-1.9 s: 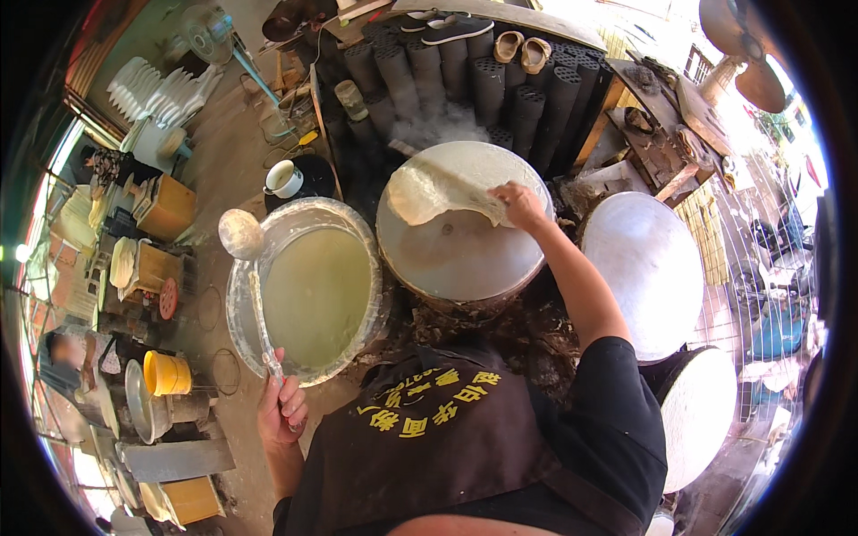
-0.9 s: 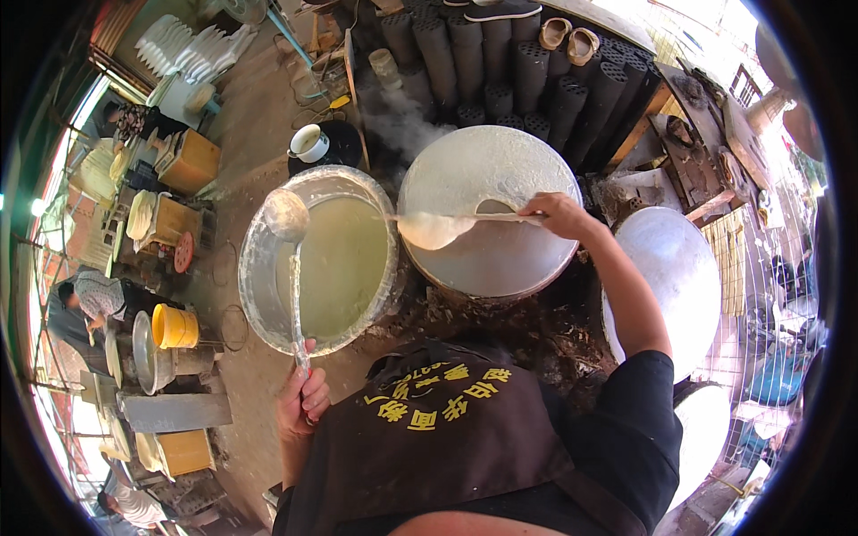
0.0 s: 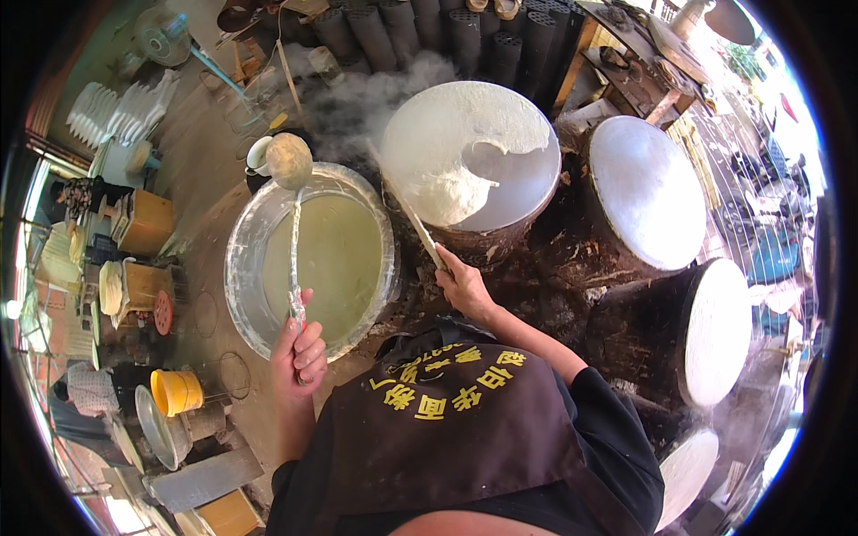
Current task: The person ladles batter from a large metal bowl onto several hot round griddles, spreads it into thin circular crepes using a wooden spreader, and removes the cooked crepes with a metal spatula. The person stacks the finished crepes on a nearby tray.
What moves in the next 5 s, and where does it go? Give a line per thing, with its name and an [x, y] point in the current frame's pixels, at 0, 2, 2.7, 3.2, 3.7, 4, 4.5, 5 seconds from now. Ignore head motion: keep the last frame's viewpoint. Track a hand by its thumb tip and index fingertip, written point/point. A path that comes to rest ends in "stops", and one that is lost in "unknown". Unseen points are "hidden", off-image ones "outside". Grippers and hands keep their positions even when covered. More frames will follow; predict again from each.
long-handled metal ladle: [295, 234] [401, 192] [403, 224] [422, 189] [476, 203] [443, 90] [559, 131] [694, 210]
flat wooden spreader stick: [409, 212] [550, 159] [492, 149] [522, 185] [470, 194] [506, 171] [589, 228] [691, 263]
left hand: [289, 321]/[308, 295] [358, 295]/[386, 272] [365, 291]/[394, 279] [403, 238]/[407, 236] [457, 230]/[466, 235] [363, 178]/[415, 161] [494, 168]/[522, 166] [661, 243]/[667, 229]
right hand: [445, 273]/[447, 244] [551, 213]/[557, 185] [531, 203]/[518, 179] [562, 234]/[553, 207] [513, 283]/[515, 254] [537, 253]/[530, 223] [562, 331]/[579, 294] [656, 335]/[679, 315]

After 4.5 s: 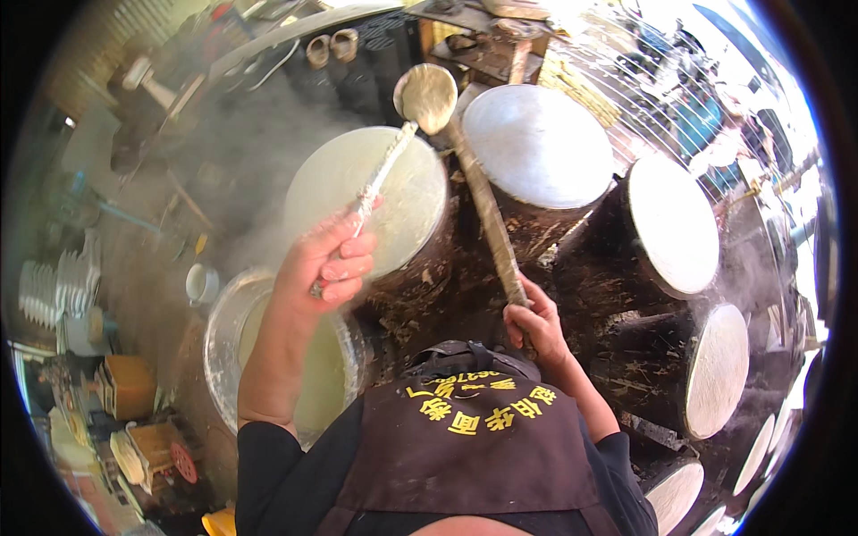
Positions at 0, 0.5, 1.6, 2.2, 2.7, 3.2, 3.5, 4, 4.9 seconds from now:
long-handled metal ladle: [393, 154] [577, 137] [424, 90] [288, 126] [281, 128] [273, 163] [291, 170] [310, 179] [354, 177]
flat wooden spreader stick: [487, 212] [605, 183] [600, 145] [550, 113] [533, 116] [521, 128] [527, 115] [508, 141] [540, 169]
left hand: [352, 217]/[378, 201] [560, 186]/[561, 169] [387, 180]/[401, 160] [279, 233]/[298, 206] [266, 236]/[284, 210] [273, 275]/[288, 244] [302, 289]/[312, 256] [329, 309]/[342, 274] [361, 304]/[378, 271]
right hand: [510, 313]/[510, 273] [609, 263]/[620, 234] [586, 197]/[590, 176] [560, 167]/[555, 146] [559, 161]/[549, 145] [565, 166]/[547, 145] [561, 149]/[547, 137] [566, 158]/[549, 152] [609, 178]/[596, 174]

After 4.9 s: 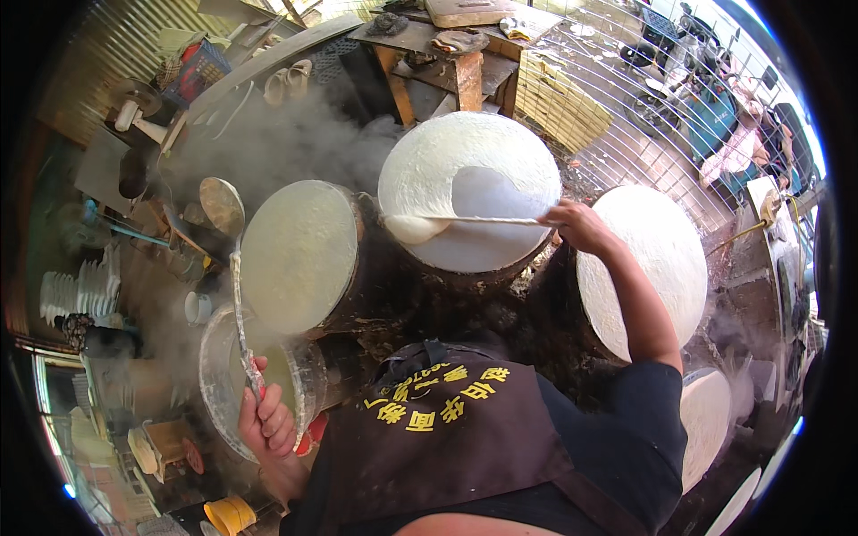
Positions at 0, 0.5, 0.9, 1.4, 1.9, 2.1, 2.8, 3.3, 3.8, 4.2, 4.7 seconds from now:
long-handled metal ladle: [237, 284] [229, 264] [244, 268] [262, 262] [296, 249] [308, 239] [369, 215] [410, 223] [384, 244] [377, 270] [379, 260]
flat wooden spreader stick: [472, 220] [400, 228] [486, 261] [468, 256] [479, 234] [514, 220] [517, 167] [508, 182] [527, 182] [489, 182] [511, 226]
left hand: [242, 387]/[260, 359] [221, 360]/[244, 333] [227, 352]/[253, 329] [233, 351]/[263, 328] [256, 353]/[289, 327] [266, 346]/[302, 321] [292, 340]/[334, 315] [322, 342]/[362, 317] [311, 355]/[349, 331] [313, 371]/[349, 352] [345, 310]/[363, 298]
right hand: [561, 225]/[543, 221] [431, 301]/[434, 272] [497, 329]/[504, 301] [497, 326]/[501, 303] [522, 302]/[520, 278] [550, 285]/[547, 264] [536, 223]/[530, 203] [529, 248]/[529, 221] [538, 248]/[539, 222] [521, 234]/[510, 208] [549, 277]/[541, 249]

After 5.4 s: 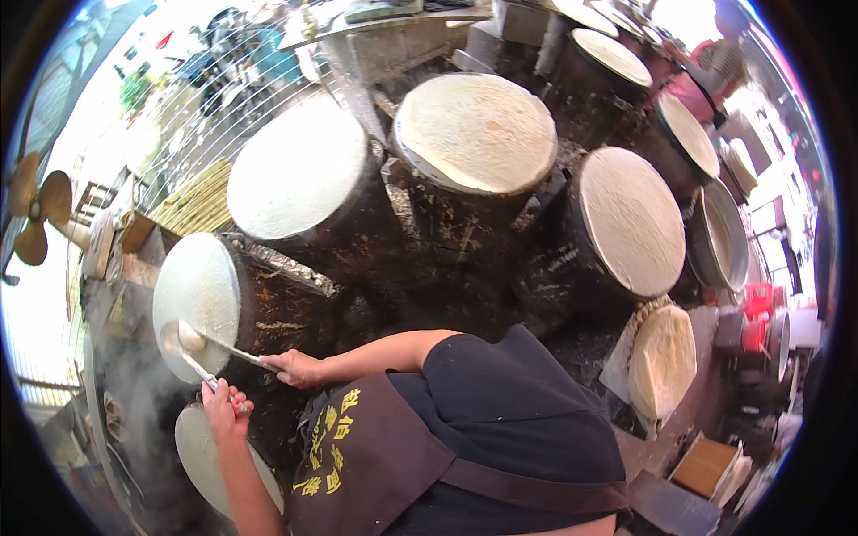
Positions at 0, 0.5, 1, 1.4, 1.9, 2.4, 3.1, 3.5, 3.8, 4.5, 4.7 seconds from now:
long-handled metal ladle: [192, 362] [182, 434] [238, 451] [269, 397] [293, 325] [303, 275] [309, 312] [418, 340] [477, 335] [552, 331] [569, 361]
flat wooden spreader stick: [235, 351] [233, 357] [269, 366] [240, 497] [284, 417] [295, 378] [295, 432] [361, 440] [420, 443] [518, 448] [541, 467]
cooked round crepe: [477, 133] [477, 133] [477, 133] [477, 133] [475, 131] [472, 91] [491, 203] [561, 371] [670, 361] [682, 364] [676, 352]
left hand: [218, 380]/[216, 375] [226, 498]/[213, 471] [266, 495]/[255, 474] [265, 459]/[277, 443] [281, 399]/[293, 381] [284, 361]/[297, 339] [280, 421]/[294, 388] [358, 429]/[373, 398] [404, 428]/[438, 418] [500, 440]/[536, 427] [536, 459]/[550, 429]
right hand: [281, 375]/[257, 360] [299, 361]/[275, 356] [310, 378]/[285, 362] [311, 464]/[273, 462] [424, 175]/[415, 154] [484, 63]/[473, 55] [555, 228]/[548, 215] [559, 350]/[553, 342] [681, 369]/[686, 356] [653, 405]/[658, 402] [671, 403]/[678, 399]

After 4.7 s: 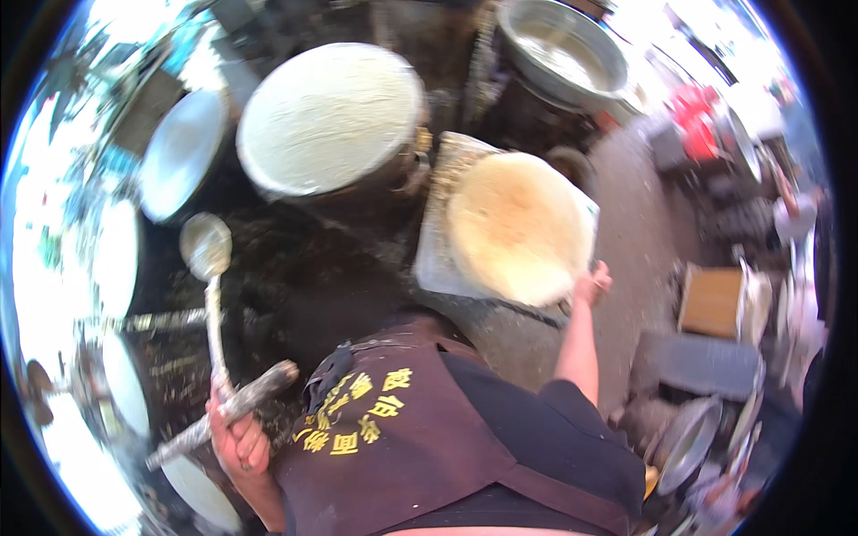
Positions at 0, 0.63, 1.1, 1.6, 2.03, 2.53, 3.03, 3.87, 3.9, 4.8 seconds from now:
long-handled metal ladle: [214, 311] [211, 459] [354, 510] [338, 498] [342, 499] outside [255, 535] [120, 233] [122, 215] [99, 156]
flat wooden spreader stick: [225, 414] [238, 514] [260, 474] [279, 458] [308, 463] [253, 508] [263, 458] [185, 185] [187, 170] [227, 138]
left hand: [205, 405]/[218, 377] [248, 487]/[242, 462] [380, 502]/[366, 507] [387, 509]/[363, 511] [366, 499]/[360, 492] outside [298, 535]/[288, 535] [132, 289]/[134, 261] [131, 268]/[135, 241] [106, 175]/[103, 159]
right hand: [586, 272]/[596, 264] [284, 465]/[253, 470] [301, 451]/[279, 449] [318, 439]/[296, 435] [322, 439]/[306, 441] [284, 454]/[270, 458] [267, 419]/[266, 422] [245, 235]/[229, 210] [247, 219]/[231, 193] [250, 196]/[250, 168]

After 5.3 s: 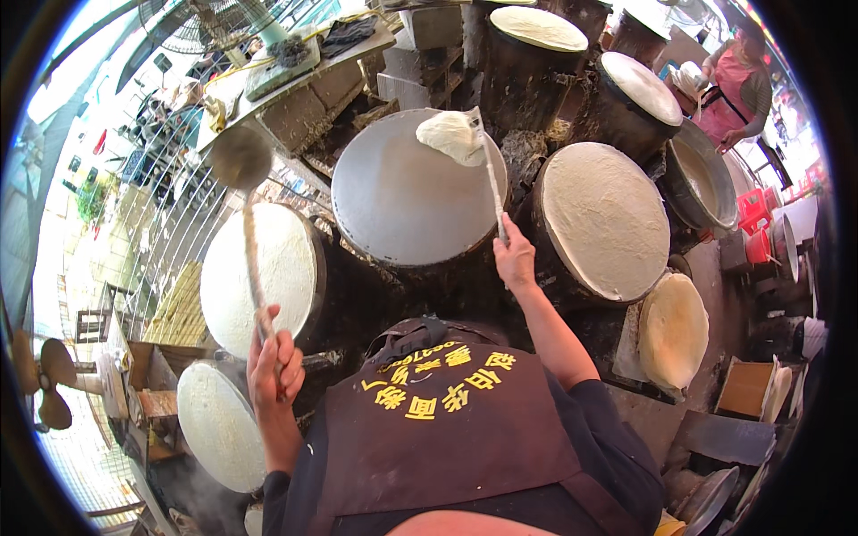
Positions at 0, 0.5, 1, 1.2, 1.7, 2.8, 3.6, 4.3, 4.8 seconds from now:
long-handled metal ladle: [251, 234] [196, 295] [185, 293] [175, 303] [177, 315] [197, 348] [205, 338] [223, 329] [233, 293]
flat wooden spreader stick: [491, 177] [460, 166] [420, 160] [455, 161] [457, 130] [398, 186] [395, 190] [405, 172] [445, 176]
left hand: [269, 338]/[273, 307] [237, 388]/[235, 357] [231, 395]/[226, 364] [225, 401]/[220, 370] [242, 410]/[232, 380] [283, 434]/[265, 405] [288, 427]/[272, 397] [316, 424]/[294, 393] [303, 407]/[290, 372]
right hand: [491, 240]/[499, 212] [474, 223]/[475, 194] [453, 212]/[446, 186] [475, 198]/[471, 174] [477, 186]/[470, 162] [474, 183]/[453, 177] [475, 174]/[452, 175] [486, 164]/[467, 166] [515, 256]/[502, 228]

